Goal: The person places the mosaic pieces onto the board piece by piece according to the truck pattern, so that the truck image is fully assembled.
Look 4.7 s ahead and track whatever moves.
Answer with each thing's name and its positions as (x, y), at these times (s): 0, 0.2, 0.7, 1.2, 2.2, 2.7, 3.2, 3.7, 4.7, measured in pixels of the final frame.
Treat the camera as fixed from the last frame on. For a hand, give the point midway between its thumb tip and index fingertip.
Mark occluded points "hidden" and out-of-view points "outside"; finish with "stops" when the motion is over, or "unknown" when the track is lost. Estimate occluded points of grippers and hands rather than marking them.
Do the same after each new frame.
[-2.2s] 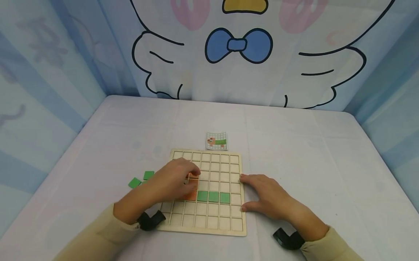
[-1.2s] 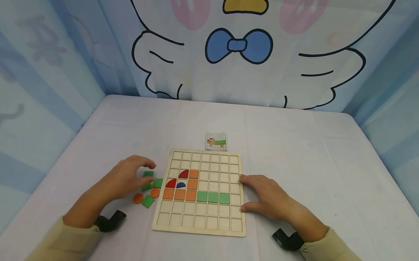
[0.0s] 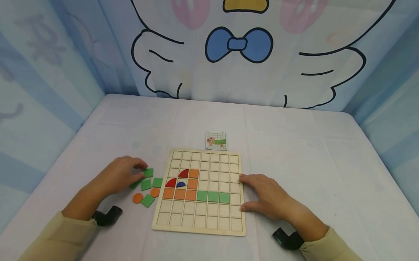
green square tile: (149, 173) (149, 173) (149, 171) (152, 170) (188, 180) (203, 187) (214, 192) (220, 193) (230, 196)
left hand: (148, 174) (149, 174) (150, 173) (153, 171) (187, 181) (201, 186) (211, 191) (219, 192) (229, 195)

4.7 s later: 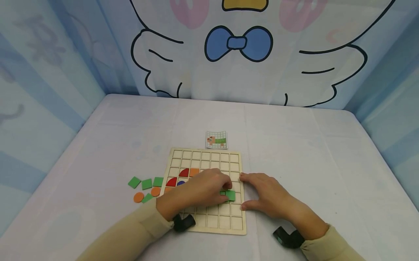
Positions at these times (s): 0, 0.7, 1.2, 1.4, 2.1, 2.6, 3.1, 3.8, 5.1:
left hand: (230, 194) (232, 195) (232, 196) (230, 196) (233, 199) (235, 199) (225, 191) (188, 180) (144, 180)

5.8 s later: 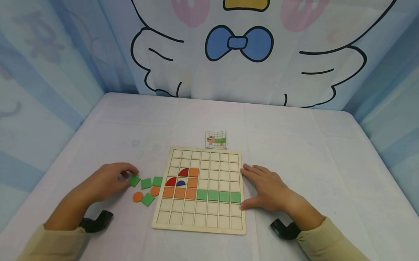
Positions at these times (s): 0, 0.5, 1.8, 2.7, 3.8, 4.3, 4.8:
green square tile: (134, 181) (134, 180) (160, 172) (210, 178) (230, 186) (234, 186) (235, 186)
left hand: (138, 180) (137, 180) (162, 173) (211, 179) (231, 184) (235, 185) (236, 184)

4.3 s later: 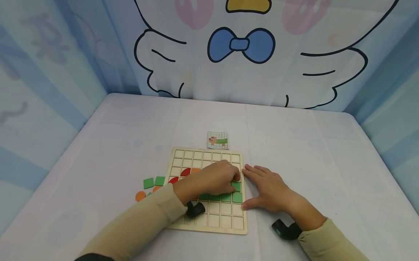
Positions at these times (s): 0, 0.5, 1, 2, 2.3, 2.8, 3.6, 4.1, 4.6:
left hand: (237, 185) (238, 184) (238, 184) (208, 170) (188, 171) (159, 174) (148, 181) stops

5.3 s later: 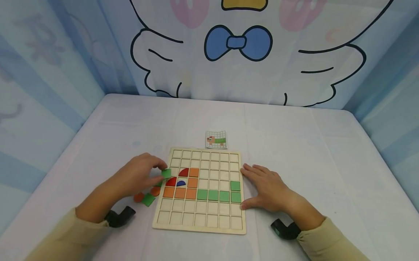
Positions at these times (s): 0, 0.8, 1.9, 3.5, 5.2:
green square tile: (166, 173) (207, 175) (223, 185) stops
left hand: (168, 174) (207, 174) (225, 183) (190, 170) (158, 179)

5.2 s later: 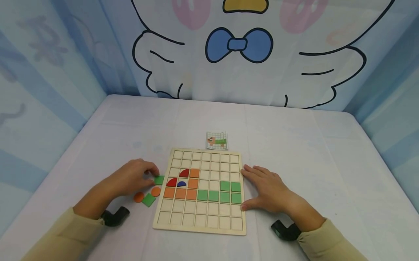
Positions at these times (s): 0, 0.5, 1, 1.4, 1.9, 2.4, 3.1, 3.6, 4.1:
green square tile: (159, 180) (158, 175) (173, 176) (182, 178) (193, 179) (199, 180) (211, 185) (212, 185) (215, 185)
left hand: (159, 180) (159, 176) (172, 176) (181, 177) (192, 177) (199, 179) (210, 183) (212, 183) (215, 183)

